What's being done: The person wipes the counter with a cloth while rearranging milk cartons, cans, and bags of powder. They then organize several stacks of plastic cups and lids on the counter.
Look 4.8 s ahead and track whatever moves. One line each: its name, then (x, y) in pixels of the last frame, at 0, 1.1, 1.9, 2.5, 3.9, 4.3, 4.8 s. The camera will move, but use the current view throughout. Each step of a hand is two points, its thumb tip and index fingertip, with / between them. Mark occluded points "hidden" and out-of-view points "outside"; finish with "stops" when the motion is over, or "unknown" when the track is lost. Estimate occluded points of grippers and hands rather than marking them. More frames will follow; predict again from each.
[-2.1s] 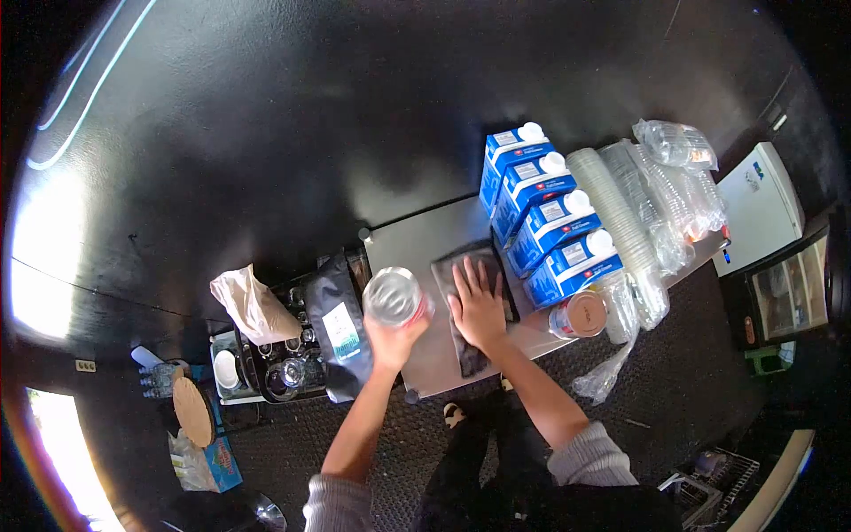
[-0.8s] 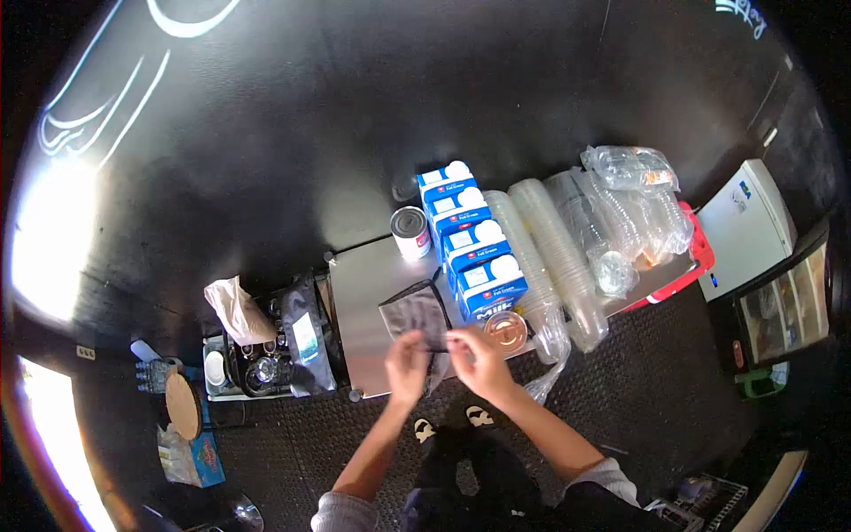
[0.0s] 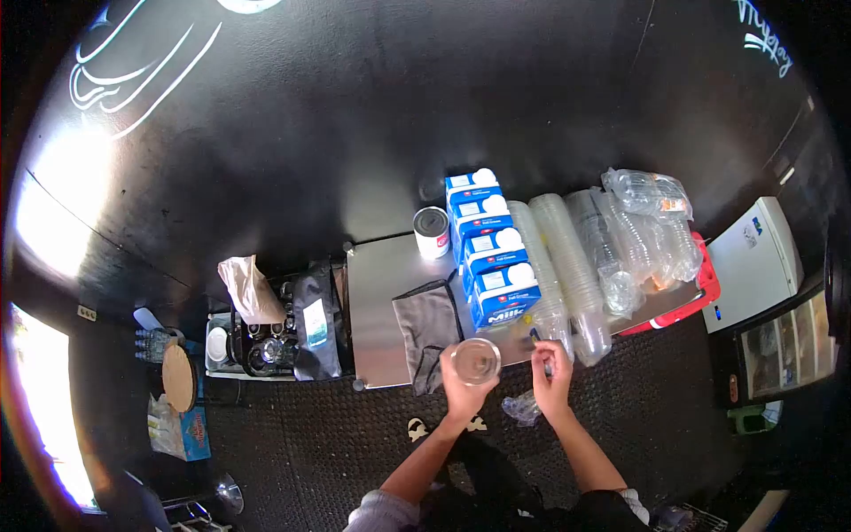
tin can with red and white label: (475, 362) (435, 265) (439, 262) stops
gray cleaning cloth: (428, 332) (464, 349) (469, 353) (389, 309) (515, 367) (539, 228) (481, 268)
left hand: (497, 373)/(464, 345) (449, 281)/(428, 260) (438, 290)/(414, 256) (347, 381)/(334, 365) (496, 359)/(493, 361) (519, 279)/(518, 268) (433, 301)/(425, 264)
right hand: (535, 353)/(538, 346) (437, 363)/(426, 341) (463, 380)/(460, 354) (357, 305)/(352, 285) (547, 367)/(550, 354) (586, 277)/(578, 249) (492, 257)/(494, 240)

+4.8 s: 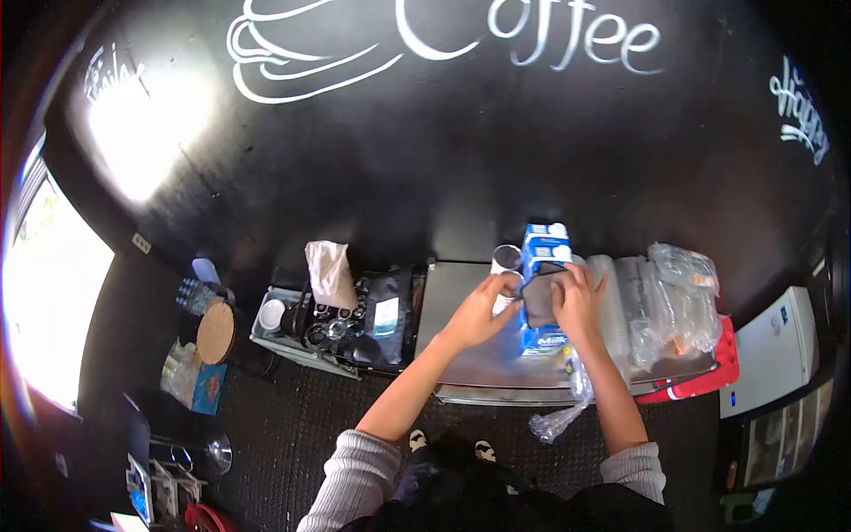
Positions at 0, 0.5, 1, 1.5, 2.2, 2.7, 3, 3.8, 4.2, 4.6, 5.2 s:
large clear bag of beige powder: (331, 275) (331, 275) (332, 276) (304, 267) (435, 254) (462, 258) (461, 258) (475, 255) stops
black coffee bag with label: (386, 317) (386, 317) (386, 317) (386, 317) (386, 317) (386, 317) (386, 317) (363, 309) (410, 267) (465, 265) (474, 289)
left hand: (514, 304)/(515, 277) (327, 300)/(325, 289) (294, 294)/(295, 288) (291, 283)/(288, 283) (427, 272)/(415, 251) (455, 269)/(437, 242) (444, 277)/(422, 259) (343, 329)/(334, 319) (392, 310)/(382, 295) (424, 312)/(417, 300) (440, 307)/(430, 280)
right hand: (558, 285)/(561, 273) (341, 270)/(349, 268) (337, 259)/(341, 263) (310, 255)/(311, 257) (457, 232)/(454, 237) (489, 238)/(488, 241) (479, 249)/(495, 243) (373, 308)/(381, 307) (437, 281)/(444, 274) (487, 278)/(491, 276) (496, 306)/(496, 306)

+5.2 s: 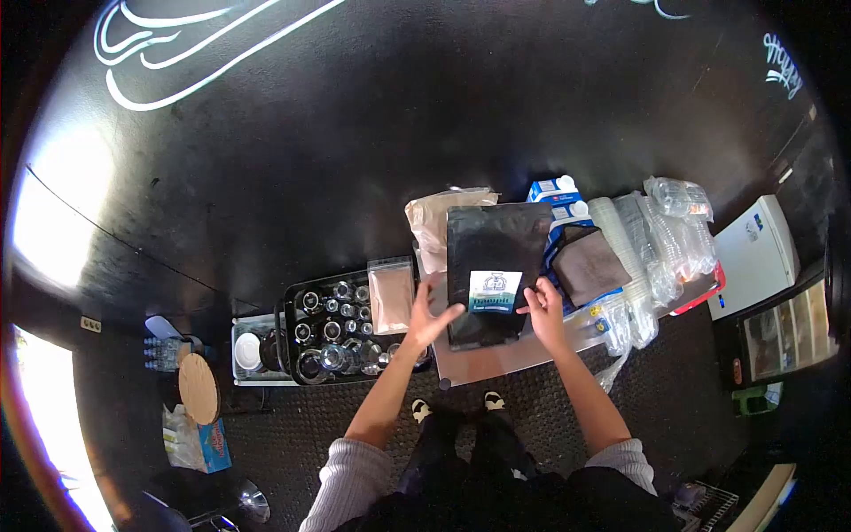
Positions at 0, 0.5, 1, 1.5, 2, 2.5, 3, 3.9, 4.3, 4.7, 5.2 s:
black coffee bag with label: (495, 275) (443, 270) (395, 284) (293, 317) (298, 329) (308, 311) (309, 299) stops
small zip pouch of brown powder: (391, 295) (391, 295) (391, 295) (391, 295) (391, 295) (391, 295) (391, 295) (393, 297) (385, 293) (384, 299) (463, 265)
left hand: (460, 307)/(435, 275) (428, 292)/(433, 293) (412, 361)/(404, 334) (342, 341)/(337, 334) (346, 346)/(342, 333) (361, 341)/(358, 337) (359, 350)/(358, 343) (330, 305)/(327, 308) (320, 313)/(327, 317) (340, 321)/(336, 316) (402, 311)/(379, 297)
right hand: (526, 289)/(526, 289) (478, 326)/(490, 294) (442, 317)/(450, 312) (353, 317)/(360, 312) (346, 320)/(350, 324) (357, 318)/(367, 301) (361, 300)/(363, 292) (380, 313)/(416, 282) (373, 308)/(405, 281) (379, 311)/(394, 295) (462, 277)/(470, 262)

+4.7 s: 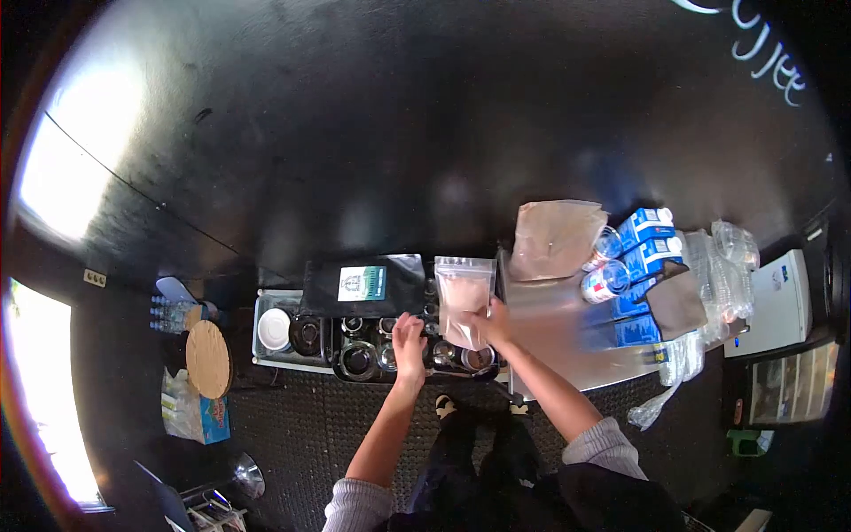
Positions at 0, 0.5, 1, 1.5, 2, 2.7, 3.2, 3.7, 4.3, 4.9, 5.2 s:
gray cleaning cloth: (675, 301) (675, 301) (675, 301) (675, 301) (675, 301) (675, 301) (673, 299) (668, 290) (591, 367) (597, 425) (674, 426)
small zip pouch of brown powder: (464, 301) (564, 279) (570, 277) (584, 274) (571, 291) (572, 273) stops
left hand: (418, 322)/(407, 313) (479, 315)/(455, 297) (545, 316)/(534, 289) (560, 307)/(543, 287) (567, 303)/(547, 282) (561, 302)/(548, 287) (557, 325)/(545, 302) (544, 373)/(530, 357) (527, 420)/(514, 405) (603, 435)/(594, 420) (696, 427)/(682, 413)
right hand: (461, 314)/(476, 297) (558, 292)/(566, 277) (576, 284)/(584, 263) (591, 319)/(603, 283) (606, 353)/(615, 321) (622, 367)/(627, 341) (686, 333)/(697, 310) (703, 325)/(703, 316) (603, 397)/(600, 381) (625, 422)/(623, 411) (706, 430)/(707, 415)

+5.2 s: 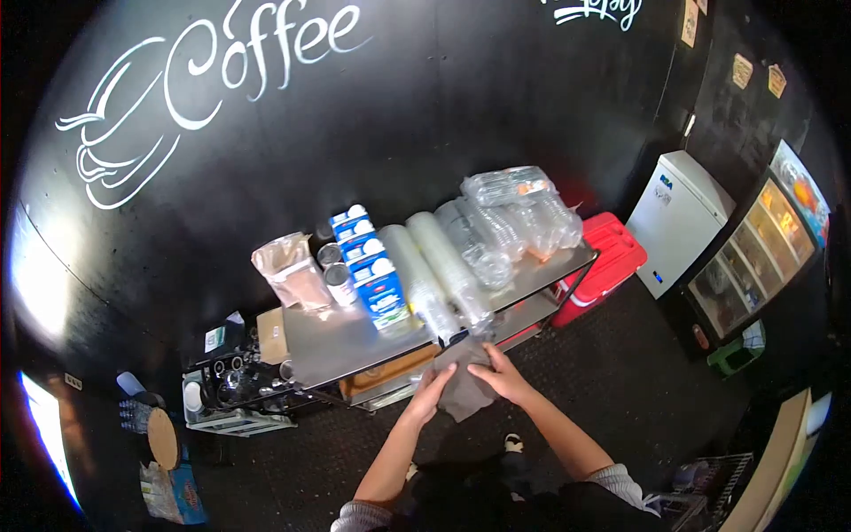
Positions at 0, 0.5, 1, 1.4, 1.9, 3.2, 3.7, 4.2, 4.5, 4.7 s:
gray cleaning cloth: (463, 379) (523, 278) (483, 221) stops
sleeve of plastic cups with loose tail: (418, 281) (418, 281) (417, 278) (416, 274) (420, 265) (264, 355) (266, 351) (265, 352) (266, 353) (267, 344)
sleeve of plastic cups: (451, 270) (451, 270) (451, 270) (447, 264) (453, 254) (292, 328) (291, 323) stops
left hand: (451, 365)/(448, 361) (475, 320)/(459, 309) (466, 327)/(423, 321) (456, 319)/(433, 313) (468, 315)/(442, 312) (308, 367)/(298, 373) (306, 355)/(302, 360) (308, 358)/(292, 375) (305, 357)/(295, 366) (298, 344)/(293, 351)
right hand: (470, 366)/(469, 349) (533, 267)/(528, 250) (486, 295)/(494, 296) (466, 297)/(463, 307) (484, 299)/(472, 295) (324, 353)/(326, 341) (323, 347)/(329, 322) (327, 344)/(320, 308) (337, 349)/(324, 314) (338, 348)/(326, 316)

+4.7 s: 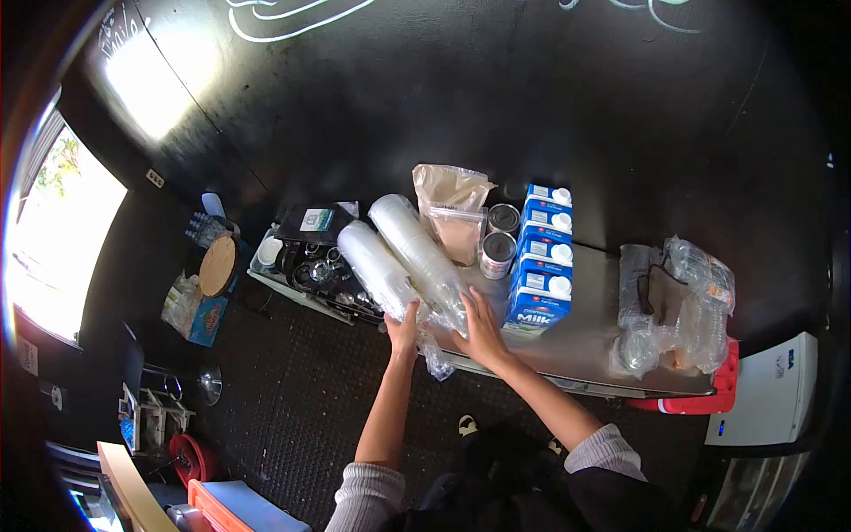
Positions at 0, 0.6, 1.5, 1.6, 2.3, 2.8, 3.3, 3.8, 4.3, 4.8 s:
gray cleaning cloth: (666, 294) (666, 294) (666, 294) (666, 294) (666, 294) (666, 294) (666, 294) (666, 294) (693, 302) (576, 353)
left hand: (415, 300)/(404, 298) (413, 308)/(398, 306) (415, 296)/(399, 294) (412, 297)/(398, 296) (404, 303)/(381, 306) (399, 315)/(367, 321) (507, 355)/(502, 343) (626, 382)/(628, 374) (643, 367)/(640, 352) (594, 344)/(583, 337)
right hand: (455, 332)/(465, 293) (457, 333)/(465, 295) (458, 337)/(465, 299) (457, 336)/(465, 300) (454, 335)/(460, 298) (453, 335)/(461, 298) (533, 362)/(539, 361) (679, 329)/(687, 321) (711, 295)/(713, 291) (668, 348)/(669, 347)

